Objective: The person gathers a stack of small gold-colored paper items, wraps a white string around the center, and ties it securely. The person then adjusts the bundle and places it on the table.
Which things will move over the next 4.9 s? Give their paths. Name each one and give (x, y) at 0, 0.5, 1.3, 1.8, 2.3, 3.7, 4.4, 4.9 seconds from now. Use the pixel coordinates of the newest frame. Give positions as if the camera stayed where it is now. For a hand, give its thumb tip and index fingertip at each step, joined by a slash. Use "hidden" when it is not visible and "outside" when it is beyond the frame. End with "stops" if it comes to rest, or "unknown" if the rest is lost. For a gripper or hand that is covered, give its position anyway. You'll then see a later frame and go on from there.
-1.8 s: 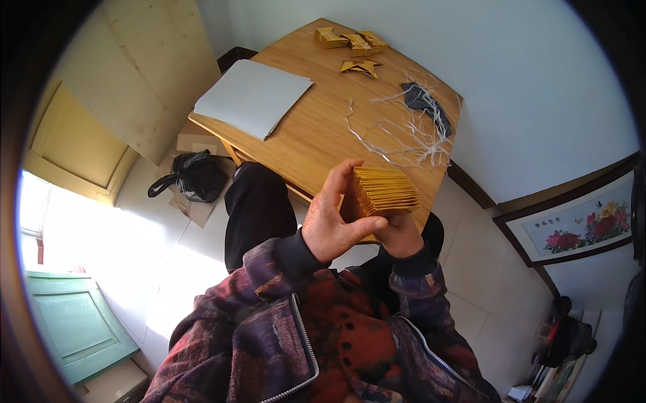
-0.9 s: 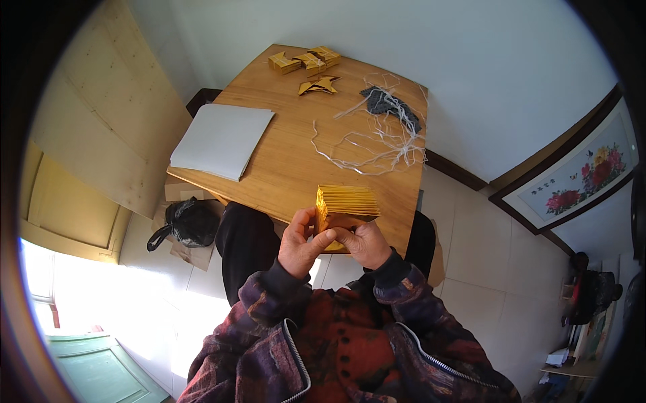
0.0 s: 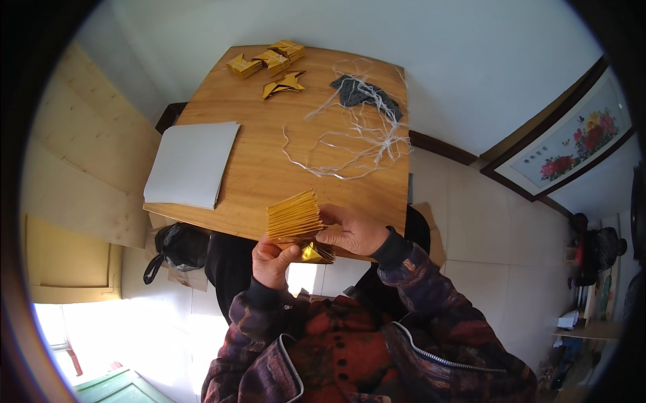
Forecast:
stack of folded gold papers: (299, 228) (300, 260) (217, 259) (118, 299) (270, 263) (298, 264) (308, 276) (300, 254)
single white string: (295, 163) (321, 187) (302, 203) (189, 263) hidden (338, 271) (355, 277) (337, 259)
tangled bunch of white strings: (367, 140) (367, 140) (362, 143) (356, 113) (369, 135) stops
left hand: (297, 249)/(292, 229) (293, 280)/(294, 238) (206, 288)/(213, 240) (109, 304)/(110, 285) (260, 280)/(263, 237) (285, 276)/(289, 252) (295, 290)/(306, 255) (291, 265)/(290, 247)
right hand: (319, 240)/(312, 223) (343, 208)/(347, 207) (362, 174)/(363, 171) (361, 136)/(361, 125) (329, 202)/(321, 193) (361, 271)/(362, 272) (333, 258)/(327, 256) (358, 276)/(362, 276)

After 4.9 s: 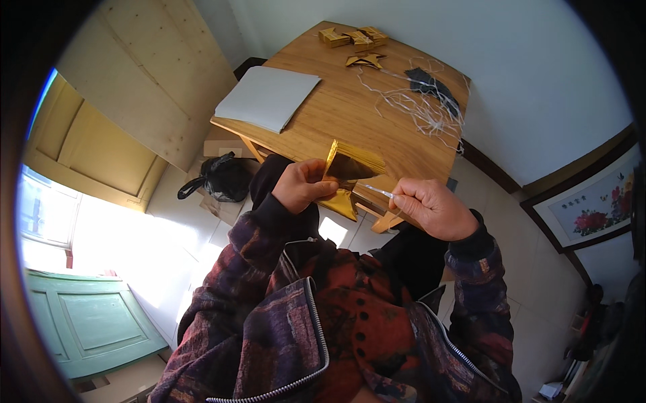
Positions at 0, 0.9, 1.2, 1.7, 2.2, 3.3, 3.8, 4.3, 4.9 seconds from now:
stack of folded gold papers: (347, 179) (386, 215) (376, 203) (360, 194) (362, 190) (366, 193) (368, 203) (360, 213) (362, 212)
single white string: (378, 191) (341, 170) (348, 204) (363, 197) (366, 193) (364, 198) (358, 214) (352, 229) (367, 203)
left hand: (337, 184)/(340, 173) (359, 227)/(367, 194) (358, 216)/(361, 182) (348, 199)/(355, 183) (352, 195)/(353, 180) (361, 206)/(357, 188) (347, 213)/(357, 191) (348, 216)/(354, 193) (357, 208)/(352, 193)
right hand: (395, 200)/(397, 207) (379, 193)/(382, 197) (379, 203)/(373, 192) (388, 194)/(387, 208) (382, 197)/(381, 202) (366, 197)/(369, 194) (372, 210)/(374, 204) (363, 226)/(365, 218) (367, 218)/(375, 215)

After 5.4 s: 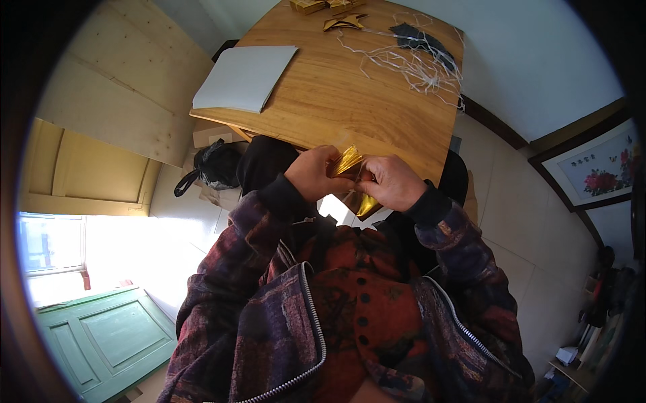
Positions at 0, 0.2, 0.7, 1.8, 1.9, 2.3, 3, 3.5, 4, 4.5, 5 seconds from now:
stack of folded gold papers: (354, 181) (354, 181) (351, 181) (330, 156) (330, 155) (334, 154) (335, 156) (344, 151) (348, 140) (343, 142) (342, 143)
single white string: (358, 177) (357, 177) (350, 186) (373, 172) (374, 172) (382, 169) (385, 166) (378, 156) (319, 121) (327, 146) (312, 146)
left hand: (351, 188)/(338, 168) (350, 191)/(340, 168) (346, 190)/(340, 169) (313, 157)/(324, 148) (316, 156)/(326, 148) (321, 157)/(329, 149) (324, 159)/(328, 149) (339, 151)/(335, 148) (350, 142)/(346, 143) (338, 127)/(330, 151) (297, 143)/(296, 143)
right hand: (360, 187)/(366, 182) (359, 187)/(363, 181) (358, 183)/(362, 177) (387, 175)/(393, 184) (390, 175)/(395, 184) (401, 168)/(406, 179) (405, 165)/(412, 174) (380, 159)/(389, 165) (354, 146)/(361, 145) stops

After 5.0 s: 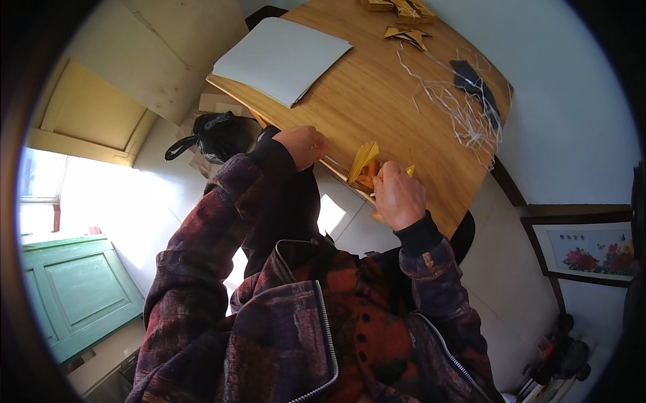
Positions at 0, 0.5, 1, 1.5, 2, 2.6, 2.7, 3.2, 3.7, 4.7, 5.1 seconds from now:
stack of folded gold papers: (370, 171) (370, 171) (370, 170) (377, 168) (373, 177) (378, 176) stops
single white string: (336, 163) (346, 165) (358, 167) (370, 176) (382, 186) (391, 183) (380, 173) (380, 164) (408, 197) (412, 201) (424, 185)
left hand: (322, 154)/(319, 152) (336, 142)/(336, 152) (353, 166)/(356, 164) (369, 174)/(370, 170) (360, 172)/(364, 172) (373, 190)/(368, 175) (373, 200)/(368, 176) (373, 201)/(374, 175) stops

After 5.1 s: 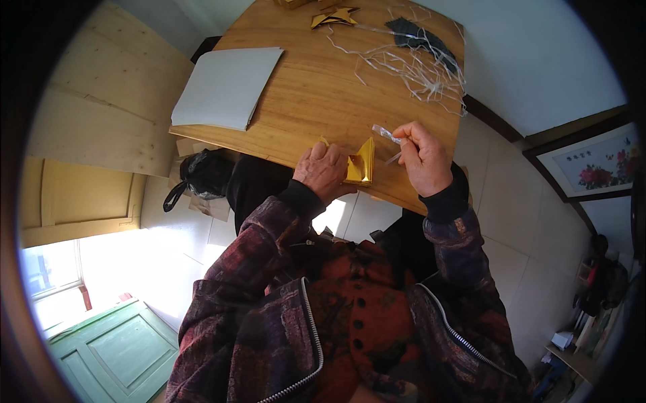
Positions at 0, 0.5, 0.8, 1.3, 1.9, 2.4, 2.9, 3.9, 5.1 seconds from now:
stack of folded gold papers: (353, 164) (347, 167) (342, 163) stops
single white string: (393, 155) (334, 150) (338, 144) (335, 147) (329, 144) (325, 141) (326, 140) (325, 142) hidden
left hand: (351, 191)/(346, 161) (349, 183)/(346, 164) (337, 172)/(337, 160) (345, 167)/(336, 167) (336, 165)/(331, 163) (336, 163)/(326, 163) (336, 163)/(328, 163) (337, 161)/(331, 160) (340, 162)/(333, 160)
right hand: (403, 144)/(397, 140) (353, 158)/(349, 154) (354, 157)/(351, 151) (352, 156)/(347, 150) (349, 153)/(347, 149) (346, 153)/(346, 149) (347, 154)/(347, 151) (348, 157)/(347, 154) (347, 165)/(347, 161)

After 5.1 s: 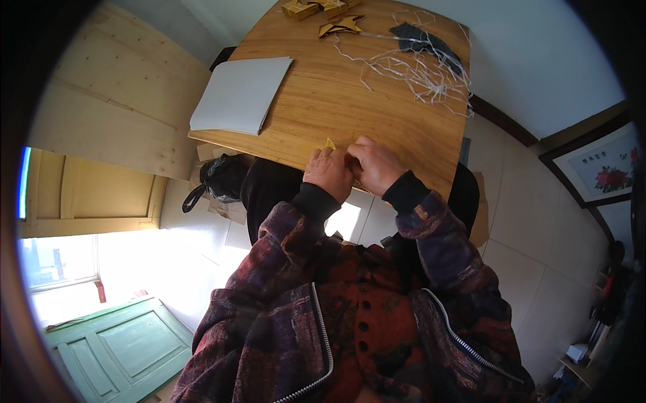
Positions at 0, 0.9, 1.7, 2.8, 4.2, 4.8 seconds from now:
single white string: hidden (344, 162) (344, 150) (342, 136) (341, 145) (334, 140)
right hand: (353, 167)/(354, 163) (354, 165)/(354, 161) (355, 153)/(352, 147) (349, 151)/(351, 149) (349, 162)/(347, 155) (349, 162)/(350, 158)

